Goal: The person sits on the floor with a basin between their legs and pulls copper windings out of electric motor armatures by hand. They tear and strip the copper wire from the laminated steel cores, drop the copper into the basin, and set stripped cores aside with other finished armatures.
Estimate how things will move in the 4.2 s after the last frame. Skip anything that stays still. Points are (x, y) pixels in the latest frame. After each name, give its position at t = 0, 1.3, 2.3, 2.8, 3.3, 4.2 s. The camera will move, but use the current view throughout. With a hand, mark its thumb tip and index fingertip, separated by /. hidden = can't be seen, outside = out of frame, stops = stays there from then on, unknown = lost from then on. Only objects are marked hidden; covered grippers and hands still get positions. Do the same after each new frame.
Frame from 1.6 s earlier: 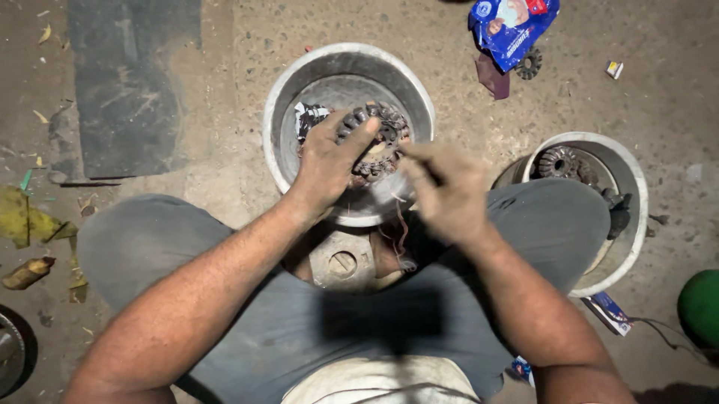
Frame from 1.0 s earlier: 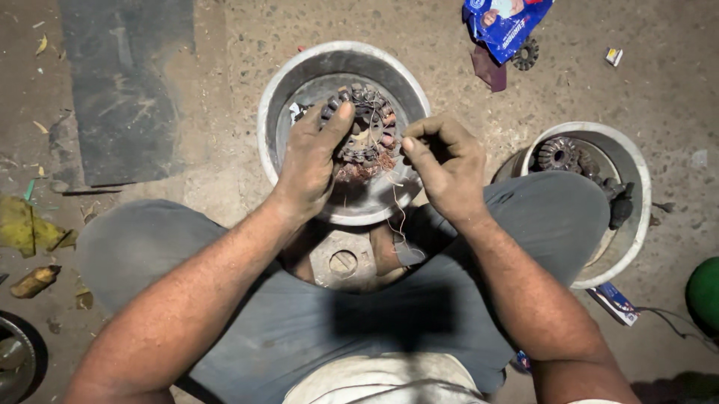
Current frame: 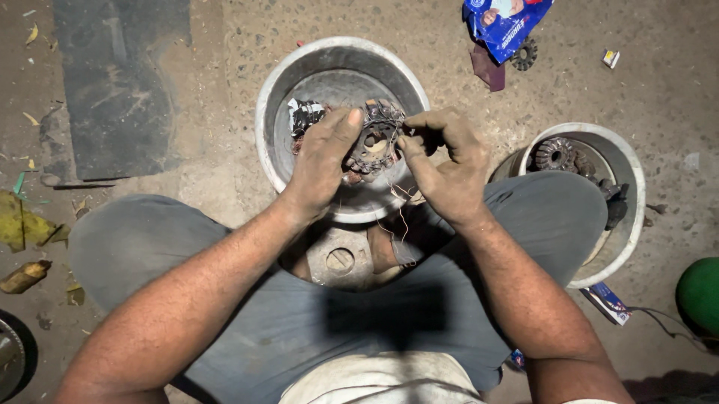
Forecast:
round slotted steel armature with copper windings: (375, 137) (335, 85) (345, 84) (349, 87) (346, 90) (354, 97)
thin copper wire strand: (400, 189) (421, 117) (394, 144) (401, 139) stops
left hand: (354, 114)/(379, 125) (309, 55)/(336, 55) (319, 65)/(350, 68) (322, 71)/(350, 72) (321, 74)/(351, 81) (335, 82)/(359, 86)
right hand: (405, 141)/(412, 125) (437, 119)/(441, 113) (408, 149)/(402, 139) (417, 147)/(413, 136) (416, 145)/(411, 140) (412, 140)/(410, 138)

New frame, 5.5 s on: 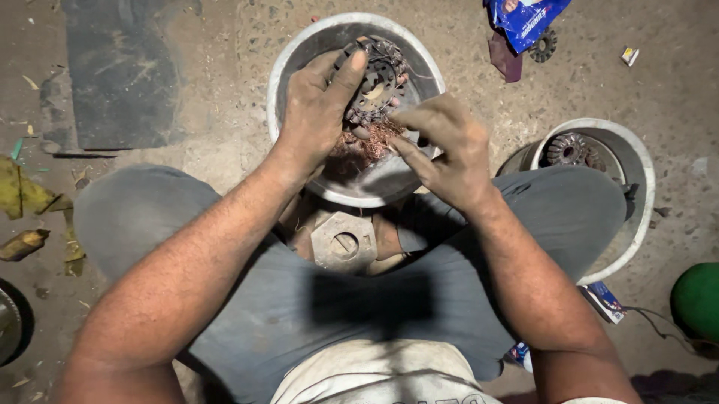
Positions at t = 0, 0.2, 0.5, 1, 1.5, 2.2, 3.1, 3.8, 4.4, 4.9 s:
round slotted steel armature with copper windings: (371, 81) (368, 80) (390, 106) (379, 96) (384, 100) (378, 106) (386, 103) (389, 101) (386, 93) (359, 85)
thin copper wire strand: (388, 123) (371, 131) (399, 111) (403, 122) (388, 132) (395, 121) (388, 132) hidden hidden hidden
left hand: (358, 56)/(375, 62) (356, 53)/(375, 60) (379, 87)/(393, 96) (358, 68)/(383, 86) (361, 69)/(389, 83) (385, 89)/(385, 111) (372, 77)/(389, 94) (374, 81)/(389, 93) (364, 70)/(382, 86) (351, 62)/(367, 60)
right hand: (391, 142)/(395, 118) (386, 146)/(383, 129) (412, 108)/(416, 113) (413, 126)/(410, 122) (395, 140)/(398, 128) (397, 126)/(409, 121) (393, 142)/(398, 131) (392, 156)/(410, 144) (405, 164)/(433, 160) (423, 141)/(427, 106)

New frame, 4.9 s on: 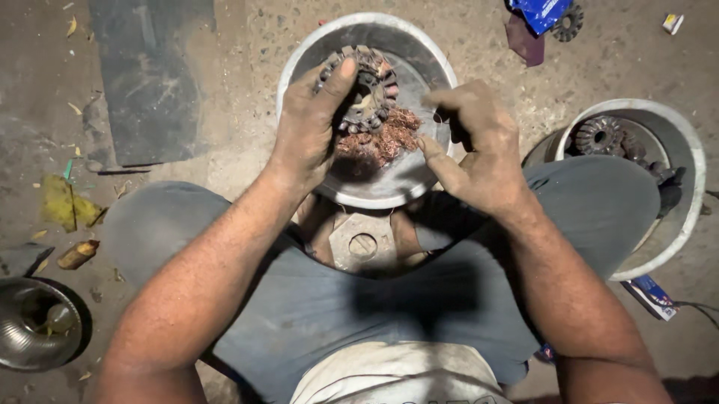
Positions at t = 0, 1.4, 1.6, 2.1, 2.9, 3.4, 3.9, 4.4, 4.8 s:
round slotted steel armature with copper windings: (359, 90) (349, 83) (356, 85) (357, 86) (375, 93) (340, 66) (350, 79) (345, 70) (330, 59)
thin copper wire strand: hidden hidden hidden (376, 140) (410, 112) (414, 118) (408, 122) (403, 127) (423, 150)
left hand: (348, 69)/(368, 63) (328, 54)/(350, 59) (335, 60)/(358, 64) (332, 68)/(355, 62) (361, 60)/(381, 63) (322, 40)/(344, 42) (345, 57)/(357, 51) (334, 40)/(348, 46) (326, 30)/(336, 34)
right hand: (429, 140)/(431, 104) (489, 89)/(505, 65) (406, 132)/(417, 100) (370, 166)/(379, 161) (421, 114)/(413, 107) (429, 122)/(423, 116) (432, 112)/(441, 84) (415, 129)/(412, 125) (438, 154)/(430, 147)

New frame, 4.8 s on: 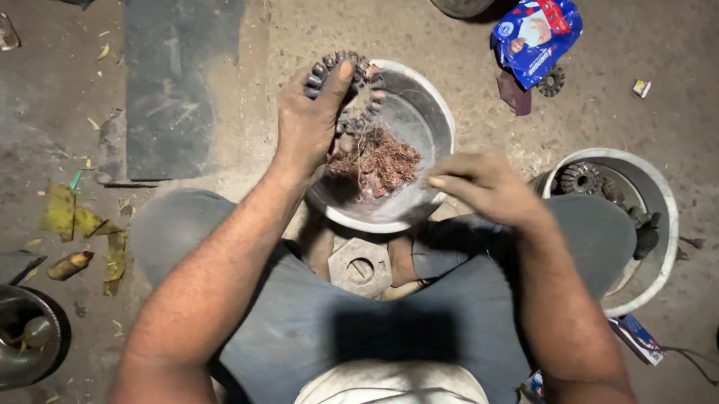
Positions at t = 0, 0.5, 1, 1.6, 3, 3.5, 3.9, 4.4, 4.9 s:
round slotted steel armature with copper windings: (348, 93) (368, 117) (357, 105) (369, 113) (362, 112) (362, 113) (369, 121) (368, 113) (357, 108)
thin copper wire strand: (425, 180) (419, 173) (412, 166) (429, 149) (429, 142) (406, 198) (395, 159) (413, 146) (410, 162)
left hand: (349, 68)/(354, 73) (371, 91)/(376, 88) (355, 81)/(362, 88) (369, 91)/(377, 88) (363, 88)/(371, 87) (359, 86)/(372, 93) (369, 92)/(378, 96) (375, 95)/(377, 93) (362, 87)/(367, 86)
right hand: (438, 184)/(431, 178) (412, 161)/(416, 134) (423, 163)/(418, 159) (434, 153)/(432, 140) (438, 140)/(434, 130) (434, 136)/(442, 126) (404, 158)/(410, 126) (422, 144)/(419, 142) (417, 164)/(416, 149)

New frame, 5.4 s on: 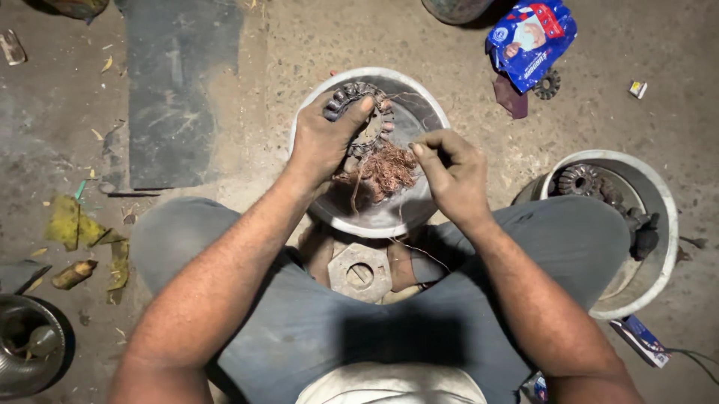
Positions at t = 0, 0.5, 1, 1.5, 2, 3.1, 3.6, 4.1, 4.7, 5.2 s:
round slotted steel armature with copper windings: (361, 119) (355, 117) (357, 122) (364, 121) (366, 130) (370, 116) (365, 129) (371, 134) (357, 119) (372, 132)
thin copper wire strand: (409, 150) (405, 175) (384, 170) (428, 151) (394, 162) (427, 140) (396, 175) (391, 165) (407, 158) (411, 148)
left hand: (370, 101)/(371, 96) (362, 95)/(368, 91) (365, 101)/(369, 98) (368, 99)/(378, 96) (365, 110)/(369, 111) (378, 99)/(378, 99) (370, 109)/(366, 107) (374, 108)/(375, 105) (354, 93)/(358, 95) (376, 109)/(370, 101)
right hand: (416, 147)/(413, 143) (409, 177)/(406, 171) (392, 171)/(390, 163) (431, 150)/(429, 151) (397, 167)/(394, 143) (431, 150)/(433, 136) (407, 178)/(405, 157) (400, 164)/(396, 162) (413, 157)/(410, 156) (413, 150)/(406, 145)

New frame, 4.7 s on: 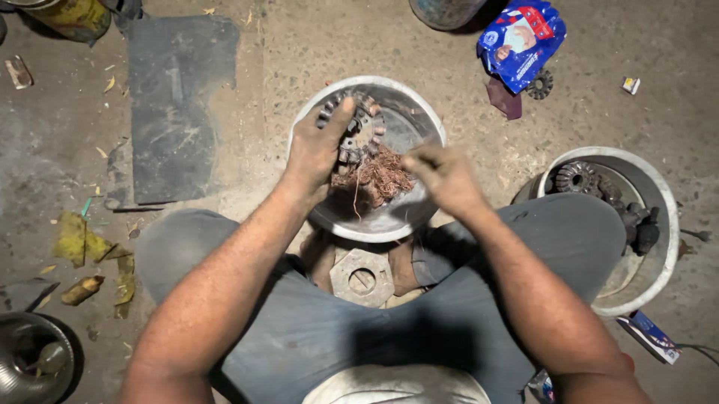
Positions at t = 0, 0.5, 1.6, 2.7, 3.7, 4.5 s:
round slotted steel armature with copper windings: (352, 127) (368, 139) (356, 131) (357, 131) (362, 139) (358, 133)
thin copper wire strand: (403, 163) (407, 152) (399, 162) (406, 157) (384, 172) (417, 150)
left hand: (347, 102)/(352, 104) (370, 116)/(365, 109) (353, 106)/(360, 105) (359, 109)/(362, 108) (363, 114)/(367, 115) (365, 110)/(360, 108)
right hand: (409, 161)/(407, 161) (409, 154)/(402, 150) (401, 163)/(398, 161) (405, 163)/(397, 164) (392, 171)/(387, 163) (417, 166)/(419, 149)

